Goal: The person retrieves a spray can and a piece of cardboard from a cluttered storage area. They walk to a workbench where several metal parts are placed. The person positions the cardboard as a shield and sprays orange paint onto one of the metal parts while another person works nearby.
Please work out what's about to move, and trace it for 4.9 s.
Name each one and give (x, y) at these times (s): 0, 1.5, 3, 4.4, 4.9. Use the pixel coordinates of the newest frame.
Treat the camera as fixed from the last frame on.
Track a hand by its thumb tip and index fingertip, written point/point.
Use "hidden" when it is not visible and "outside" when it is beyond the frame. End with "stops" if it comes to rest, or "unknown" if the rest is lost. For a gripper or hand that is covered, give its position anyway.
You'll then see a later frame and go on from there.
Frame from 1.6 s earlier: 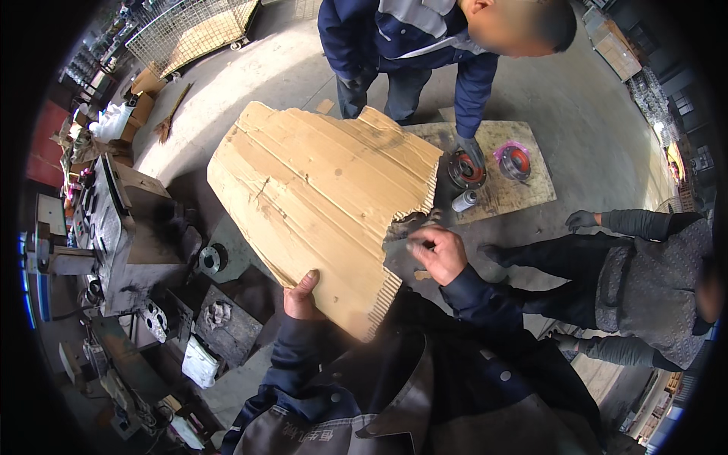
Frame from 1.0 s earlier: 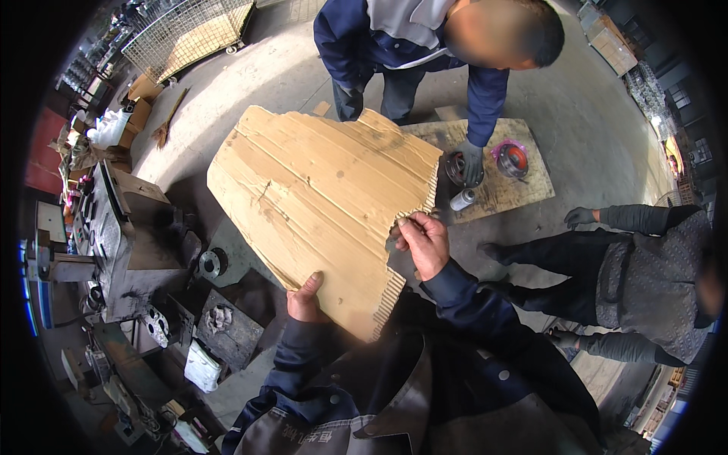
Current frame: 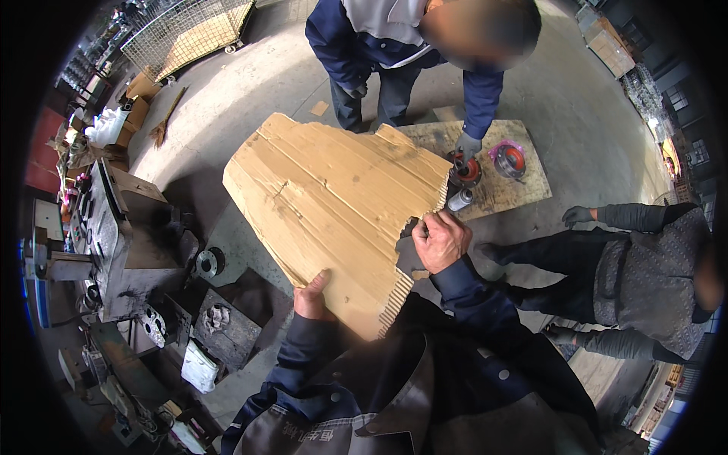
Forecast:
large torn cardboard sheet: (333, 210) (321, 192) (302, 238) (361, 364) (361, 362)
left hand: (326, 271)/(317, 249) (316, 277)/(303, 247) (303, 283)/(308, 272) (364, 375)/(368, 366) (365, 374)/(370, 365)
right hand: (423, 221)/(428, 225) (387, 255)/(392, 256) (434, 270)/(440, 271) (484, 198)/(485, 193) (478, 187)/(478, 181)

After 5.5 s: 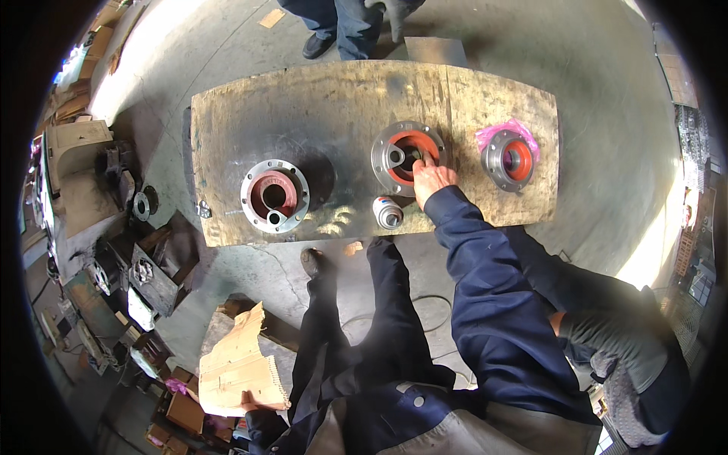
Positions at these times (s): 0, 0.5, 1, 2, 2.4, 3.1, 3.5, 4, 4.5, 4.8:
large torn cardboard sheet: (239, 367) (240, 356) (237, 362) (239, 357) (228, 348) (190, 318) (195, 323) stops
cigarette: hidden hidden hidden hidden hidden hidden hidden hidden (309, 387) (413, 311)
left hand: (241, 389)/(250, 377) (242, 381)/(250, 368) (240, 386)/(248, 375) (244, 384)/(249, 372) (227, 367)/(234, 356) (192, 332)/(199, 321) (196, 334)/(201, 324) stops
right hand: (423, 174)/(425, 171) (451, 219)/(454, 204) (414, 177)/(412, 165) (420, 191)/(417, 188) (439, 235)/(442, 223) (378, 376)/(386, 371) (417, 430)/(420, 416) unknown

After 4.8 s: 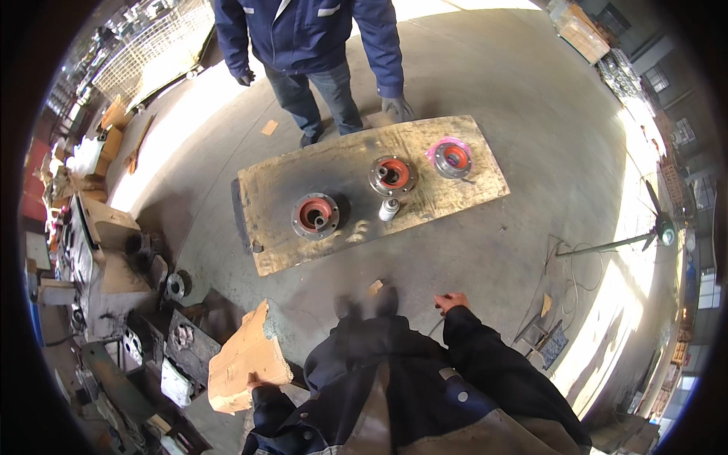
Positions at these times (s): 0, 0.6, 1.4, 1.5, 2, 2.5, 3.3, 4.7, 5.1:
large torn cardboard sheet: (246, 363) (232, 356) (230, 362) (232, 362) (236, 364) (236, 358) (238, 350) (235, 308) (227, 268)
cigarette: (437, 300) (438, 297) (440, 293) (440, 292) (426, 278) (379, 251) stops
left hand: (248, 371)/(253, 364) (235, 363)/(241, 355) (230, 368)/(236, 359) (231, 369)/(236, 360) (233, 371)/(238, 362) (234, 368)/(241, 360) (245, 366)/(250, 360) (257, 337)/(258, 334) (249, 293)/(247, 292)
right hand: (434, 295)/(436, 300) (446, 300)/(446, 303) (450, 290)/(451, 292) (451, 288)/(452, 290) (453, 285)/(453, 285) (430, 326)/(431, 324) (436, 315)/(436, 316) (419, 311)/(422, 305) (408, 306)/(409, 303)

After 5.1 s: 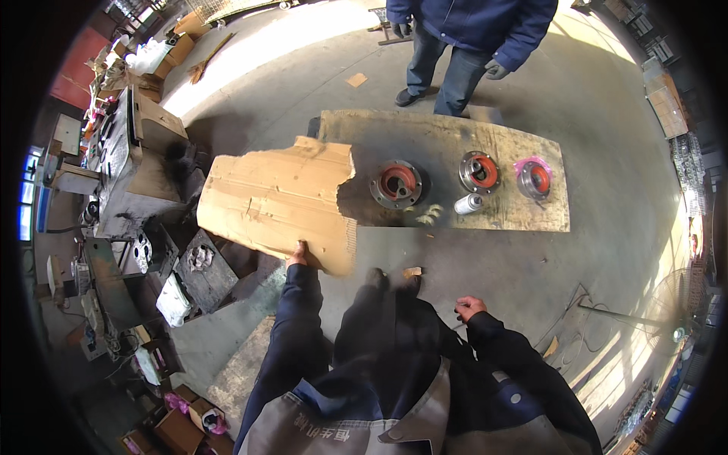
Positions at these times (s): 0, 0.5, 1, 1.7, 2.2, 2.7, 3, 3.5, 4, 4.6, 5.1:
large torn cardboard sheet: (282, 205) (307, 172) (297, 155) (271, 176) (255, 173) (243, 178) (231, 175) (197, 178) (221, 160) (278, 164) (339, 170)
left hand: (298, 238)/(294, 236) (307, 219)/(307, 217) (294, 211)/(292, 202) (269, 225)/(268, 220) (260, 228)/(260, 223) (246, 230)/(250, 225) (244, 233)/(241, 228) (210, 238)/(218, 227) (221, 226)/(223, 218) (278, 212)/(276, 211) (337, 212)/(330, 213)
right hand: (455, 304)/(455, 301) (389, 192)/(390, 194) (365, 162)/(366, 162) (348, 167)/(357, 162) (327, 159)/(327, 155) (325, 154)/(331, 150) (340, 136)/(349, 134) (286, 158)/(287, 152) (266, 181)/(272, 182) (356, 214)/(360, 216) (407, 297)/(410, 303)

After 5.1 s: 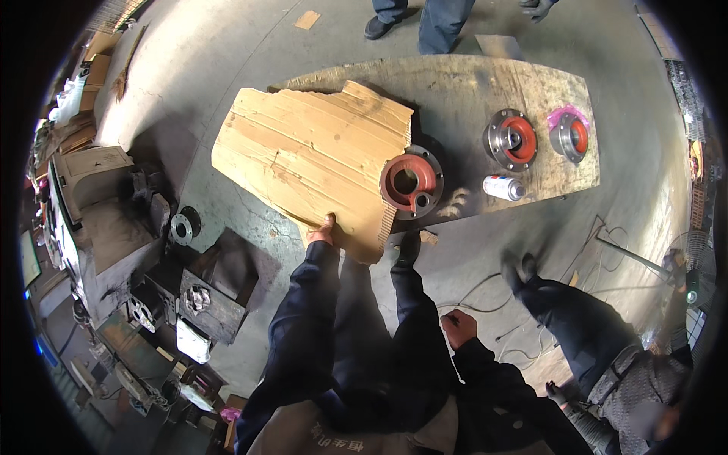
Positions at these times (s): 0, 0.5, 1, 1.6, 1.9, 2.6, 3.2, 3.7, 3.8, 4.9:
right hand: (442, 317)/(445, 318) (440, 316)/(443, 317) (437, 317)/(439, 318) (435, 318)/(437, 318) (433, 318)/(435, 318) (436, 317)/(437, 319) (436, 315)/(437, 317) (439, 312)/(439, 314) (439, 312)/(439, 314) (497, 186)/(521, 174)

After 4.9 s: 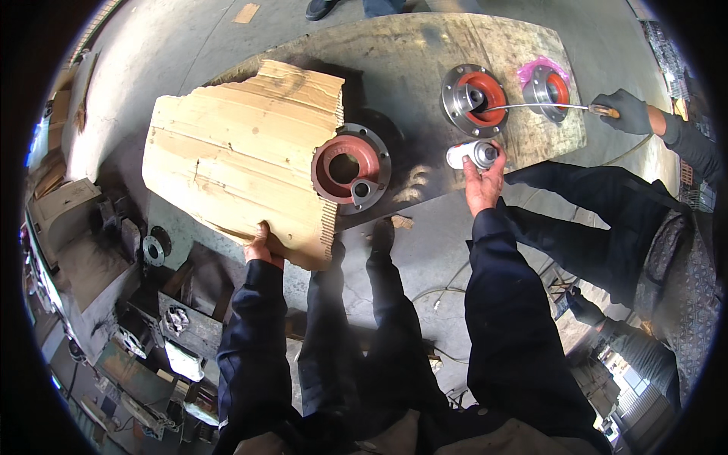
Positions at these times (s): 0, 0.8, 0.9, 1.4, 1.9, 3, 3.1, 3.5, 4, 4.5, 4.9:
large torn cardboard sheet: (245, 157) (247, 160) (248, 160) (249, 158) (248, 159) (248, 159) (248, 159) (248, 159) (248, 159) (212, 145) (256, 97)
spray paint can: (471, 156) (439, 224) (432, 223) (379, 217) (372, 198) (379, 203) (376, 227) (381, 223) (395, 205) (414, 288) (385, 258)
left hand: (260, 222)/(255, 215) (267, 221)/(263, 217) (266, 221)/(262, 217) (268, 220)/(261, 215) (269, 221)/(261, 214) (269, 220)/(262, 214) (270, 220)/(263, 214) (270, 220)/(263, 215) (271, 222)/(264, 215) (224, 215)/(224, 203) (246, 168)/(262, 157)
right hand: (463, 158)/(492, 140) (420, 225)/(448, 151) (405, 228)/(428, 158) (364, 232)/(345, 187) (352, 212)/(336, 172) (359, 217)/(340, 177) (358, 236)/(332, 198) (362, 234)/(341, 194) (363, 204)/(365, 154) (397, 277)/(417, 236) (381, 232)/(396, 204)

